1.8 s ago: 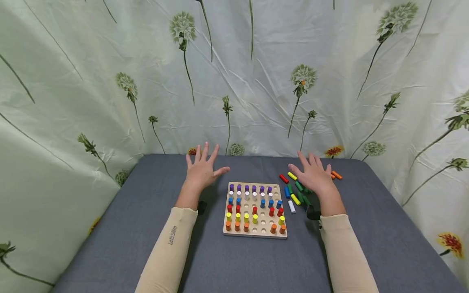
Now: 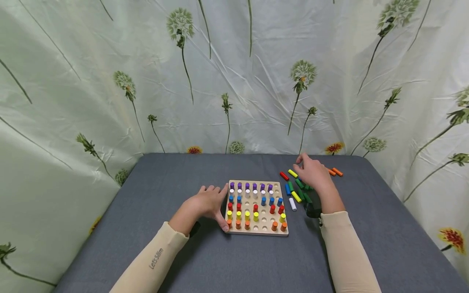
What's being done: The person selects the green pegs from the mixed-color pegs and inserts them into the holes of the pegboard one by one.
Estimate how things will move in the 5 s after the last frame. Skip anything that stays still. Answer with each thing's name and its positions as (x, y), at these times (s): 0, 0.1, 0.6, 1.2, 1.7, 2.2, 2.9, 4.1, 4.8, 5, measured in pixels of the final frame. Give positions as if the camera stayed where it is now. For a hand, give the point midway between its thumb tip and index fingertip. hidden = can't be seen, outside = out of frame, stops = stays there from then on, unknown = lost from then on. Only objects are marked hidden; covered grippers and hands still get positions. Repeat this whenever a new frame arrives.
green peg: (291, 186) (291, 186) (291, 186) (290, 183) (289, 182) (290, 175) (269, 165) (232, 172) (231, 178) (232, 180)
right hand: (295, 167) (294, 168) (289, 177) (286, 185) (287, 187) (285, 179) (264, 168) (229, 178) (228, 181) (228, 182)

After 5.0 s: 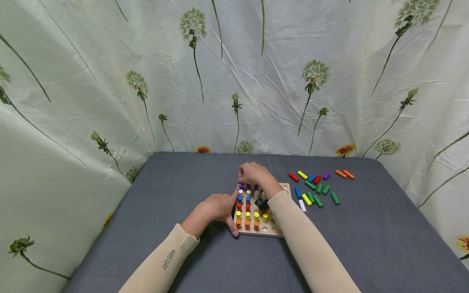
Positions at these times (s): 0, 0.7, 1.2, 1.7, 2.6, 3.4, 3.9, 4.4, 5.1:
green peg: (310, 185) (310, 185) (310, 185) (310, 185) (310, 185) (309, 184) (303, 179) (295, 174) (278, 165)
right hand: (237, 183) (244, 170) (268, 163) (289, 166) (308, 180) (307, 186) (301, 185) (293, 177) (277, 168)

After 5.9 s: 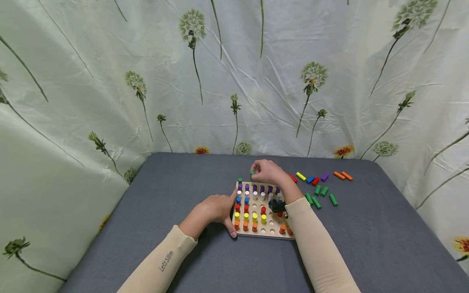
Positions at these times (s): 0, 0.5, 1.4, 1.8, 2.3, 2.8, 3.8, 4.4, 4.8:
right hand: (250, 176) (246, 180) (246, 182) (246, 183) (246, 182) (252, 177) (294, 172) (319, 177) (329, 188)

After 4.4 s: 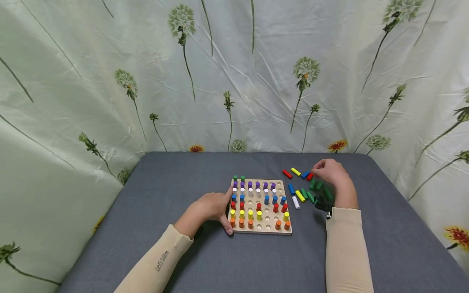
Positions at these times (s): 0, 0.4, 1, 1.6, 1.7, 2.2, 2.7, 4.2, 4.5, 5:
green peg: (328, 194) (328, 194) (328, 194) (327, 194) (327, 194) (325, 187) (312, 167) (256, 168) (251, 174) (251, 177)
right hand: (313, 172) (323, 183) (326, 191) (327, 190) (326, 191) (325, 187) (308, 170) (250, 172) (247, 176) (246, 180)

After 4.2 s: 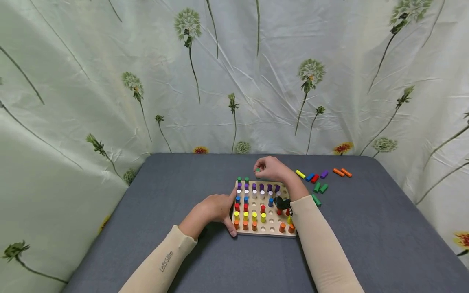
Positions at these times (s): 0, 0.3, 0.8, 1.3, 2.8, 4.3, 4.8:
green peg: (260, 169) (256, 175) (255, 178) stops
right hand: (254, 174) (251, 177) (250, 181) (250, 182) (274, 173) (311, 189) (310, 194)

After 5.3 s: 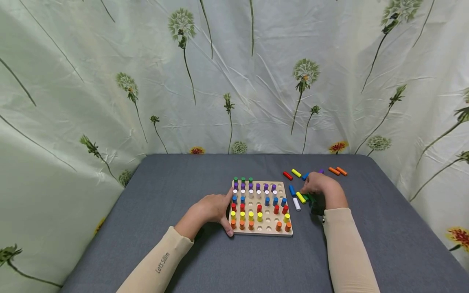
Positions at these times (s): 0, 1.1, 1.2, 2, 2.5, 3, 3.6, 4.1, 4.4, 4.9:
green peg: (306, 195) (297, 173) (294, 172) (273, 169) (263, 173) (259, 176) stops
right hand: (303, 194) (292, 179) (289, 177) (271, 174) (261, 177) (257, 178) (256, 181) (256, 181) (257, 181) (258, 177)

